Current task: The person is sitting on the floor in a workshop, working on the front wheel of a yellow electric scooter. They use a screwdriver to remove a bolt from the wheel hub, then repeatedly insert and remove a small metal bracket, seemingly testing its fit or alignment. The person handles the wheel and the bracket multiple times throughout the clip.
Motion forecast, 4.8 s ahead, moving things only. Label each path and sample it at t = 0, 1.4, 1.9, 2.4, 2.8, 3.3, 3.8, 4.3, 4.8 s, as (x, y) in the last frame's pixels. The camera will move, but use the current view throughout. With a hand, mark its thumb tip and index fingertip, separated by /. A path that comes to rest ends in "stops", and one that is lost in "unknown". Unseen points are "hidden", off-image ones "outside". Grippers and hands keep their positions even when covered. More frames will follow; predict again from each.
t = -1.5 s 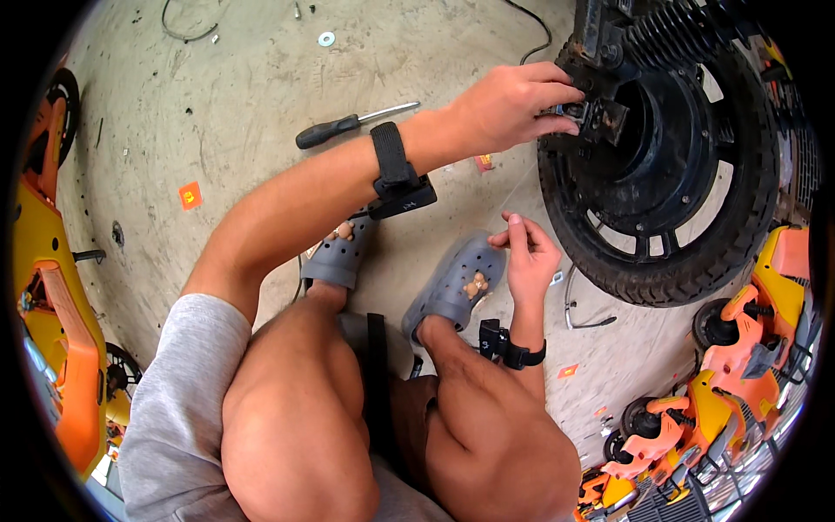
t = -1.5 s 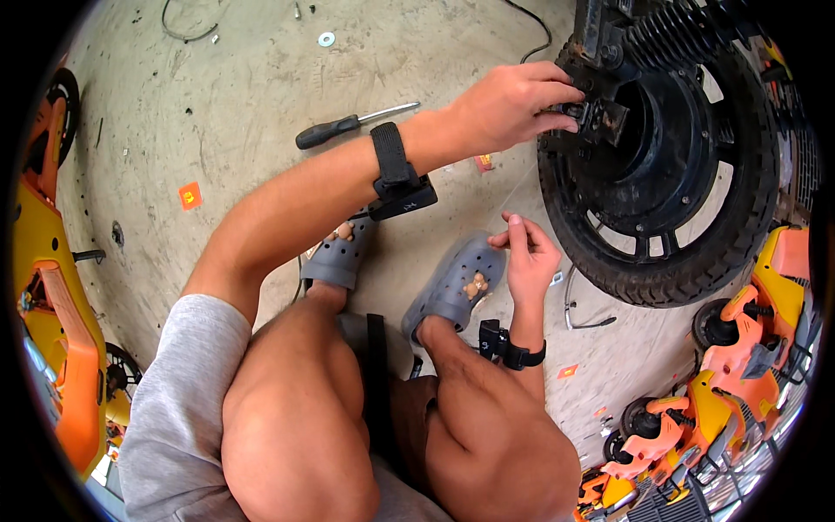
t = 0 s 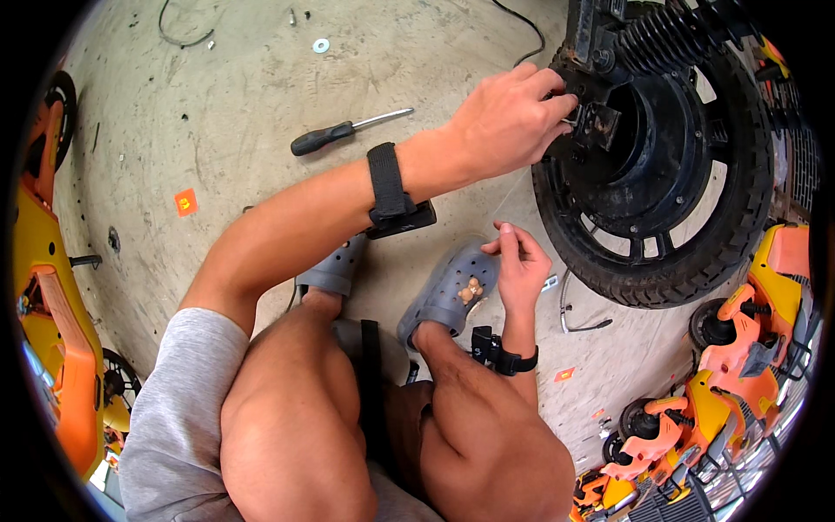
flat slotted silver metal plate: (549, 283) (549, 283) (549, 283) (549, 283) (545, 277) (540, 287) (579, 347) (543, 183) (545, 151)
small silver axle washer bracket: (573, 117) (574, 115) (560, 105) (565, 117) stops
left hand: (558, 130)/(569, 103) (564, 121)/(572, 100) (553, 114)/(560, 94) (533, 115)/(550, 96) (437, 116)/(443, 109) (343, 113)/(351, 107) (478, 172)/(494, 161) (517, 155)/(513, 158) (527, 145)/(530, 143)
right hand: (507, 227)/(498, 223) (657, 261)/(693, 278) (641, 304)/(686, 299) (539, 277)/(541, 284) (531, 267)/(534, 274) (526, 273)/(534, 267) (564, 318)/(571, 280) (520, 194)/(522, 168) (528, 175)/(525, 150)

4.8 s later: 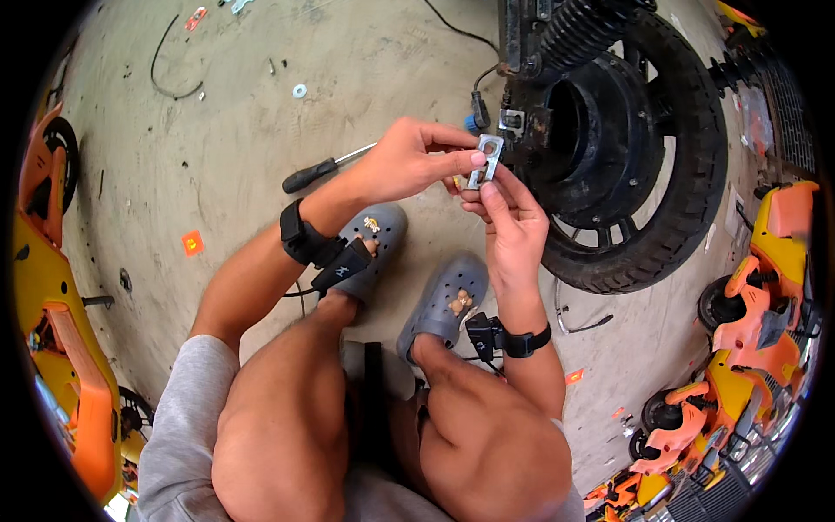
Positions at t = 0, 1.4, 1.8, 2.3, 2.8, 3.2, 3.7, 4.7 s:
flat slotted silver metal plate: (485, 161) (492, 116) (503, 109) (507, 109) (515, 109) stops
left hand: (480, 158)/(487, 156) (503, 120)/(494, 115) (515, 114)/(500, 113) (524, 115)/(503, 109) (530, 117)/(510, 113) (524, 123)/(511, 115) (529, 130)/(519, 124) (523, 132)/(509, 117)
right hand: (489, 186)/(485, 163) (488, 226)/(489, 218) (514, 258)/(516, 252) (497, 257)/(498, 250) (495, 259)/(497, 251) (563, 290)/(564, 279) (644, 293)/(645, 257) (641, 295)/(641, 256)

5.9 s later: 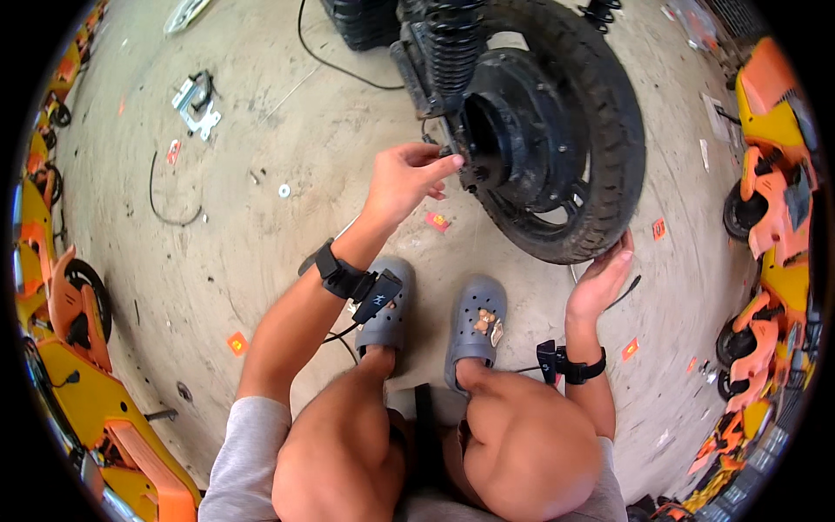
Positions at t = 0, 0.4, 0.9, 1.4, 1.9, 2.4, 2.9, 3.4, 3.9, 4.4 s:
black scooter wheel with hub motor: (548, 130) (541, 133) (541, 133) (541, 133) (541, 133) (541, 133) (545, 147) (556, 148) (573, 159) (557, 212)
flat slotted silver metal plate: (453, 146) (452, 142) (455, 148) (403, 187) (366, 217) (362, 235) stops
small silver axle washer bracket: hidden hidden hidden hidden hidden hidden (443, 155) (429, 147) (413, 154) (435, 145)
left hand: (457, 159)/(446, 159) (456, 152)/(452, 160) (457, 149)/(452, 157) (435, 140)/(439, 146) (352, 225)/(348, 221) (388, 197)/(384, 166) (457, 168)/(444, 136) (441, 164)/(430, 145) (431, 164)/(424, 151) (428, 152)/(427, 148)
right hand: (628, 250)/(621, 221) (597, 279)/(611, 254) (570, 324)/(571, 314) (558, 330)/(557, 321) (560, 290)/(570, 273) (591, 198)/(639, 167) (592, 172)/(628, 146) (580, 178)/(632, 140) (592, 177)/(650, 140) (606, 179)/(642, 141)

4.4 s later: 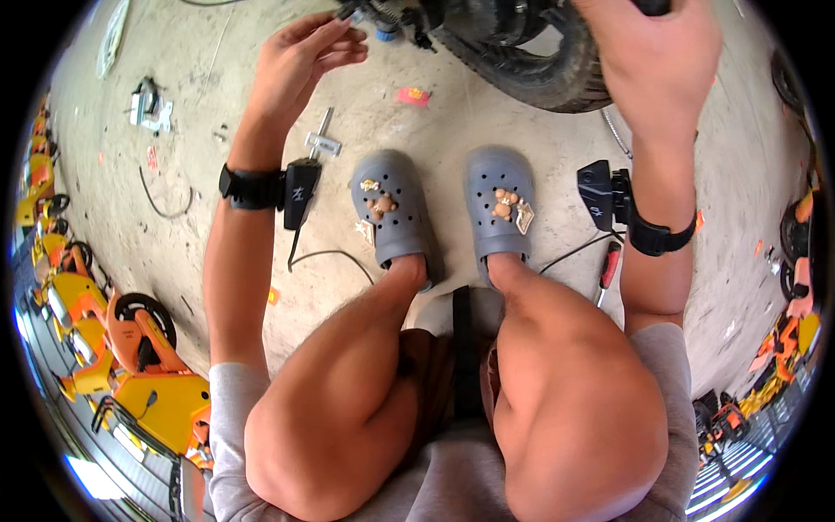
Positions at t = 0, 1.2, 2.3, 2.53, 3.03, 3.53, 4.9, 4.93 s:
black scooter wheel with hub motor: (522, 26) outside outside outside outside outside outside outside
small silver axle washer bracket: (350, 16) (348, 76) (372, 101) (355, 116) (174, 86) (650, 176) outside outside
left hand: (340, 27)/(346, 23) (357, 78)/(366, 78) (364, 104)/(389, 105) (343, 120)/(370, 118) (163, 119)/(186, 47) (586, 138)/(652, 113) outside outside

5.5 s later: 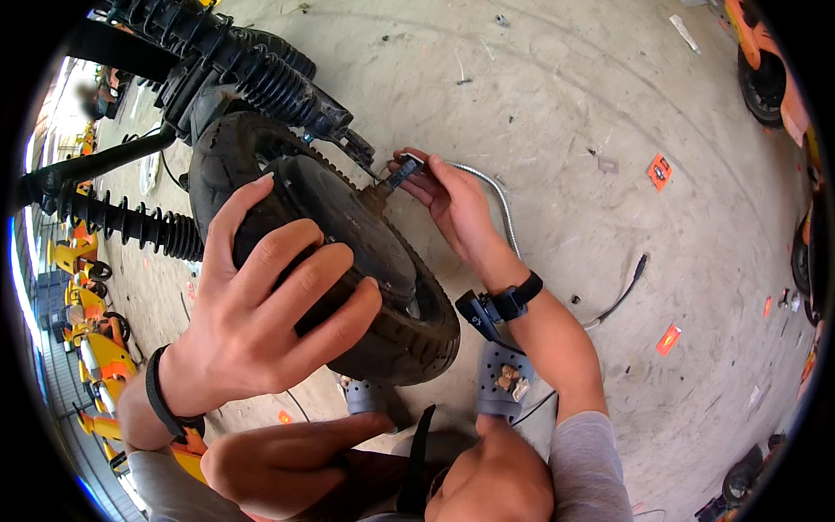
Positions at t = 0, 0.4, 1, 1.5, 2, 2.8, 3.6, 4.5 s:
small silver axle washer bracket: (412, 159) (412, 161) (415, 166) (417, 166) (404, 175) (392, 182) (403, 171) (457, 152)
left hand: (326, 308)/(355, 290) (331, 320)/(361, 301) (335, 327)/(366, 309) (331, 330)/(366, 310) (335, 328)/(371, 302) (337, 326)/(370, 303) (330, 324)/(363, 300) (333, 320)/(369, 298)
right hand: (436, 154)/(405, 152) (428, 159)/(404, 153) (426, 168)/(407, 154) (428, 169)/(407, 153) (412, 185)/(396, 164) (398, 199)/(390, 175) (406, 182)/(393, 165) (460, 148)/(447, 139)

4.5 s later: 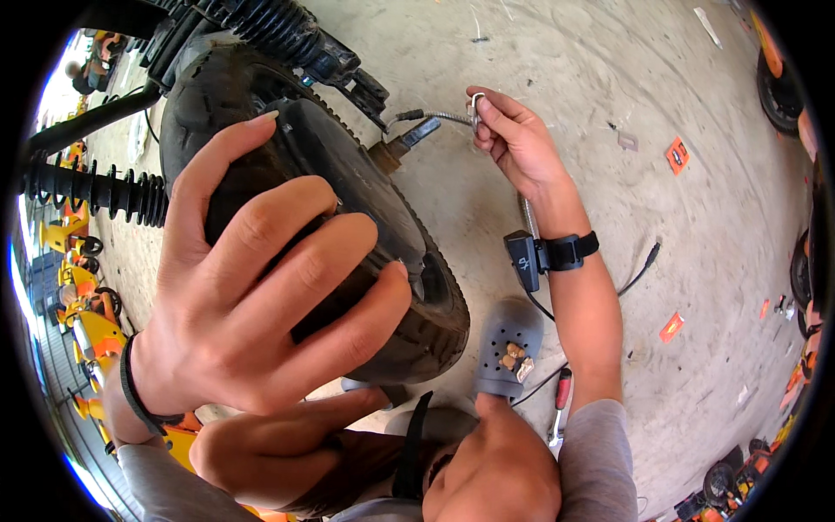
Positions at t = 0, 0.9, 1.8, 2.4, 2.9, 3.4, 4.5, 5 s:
small silver axle washer bracket: (475, 110) (440, 102) (412, 139) (415, 135) (408, 133) (410, 133) (411, 124) (430, 119)
right hand: (479, 105)/(465, 95) (444, 107)/(435, 87) (424, 132)/(425, 110) (414, 153)/(422, 112) (405, 151)/(407, 134) (420, 131)/(422, 132) (415, 113)/(409, 120) (446, 106)/(435, 116)

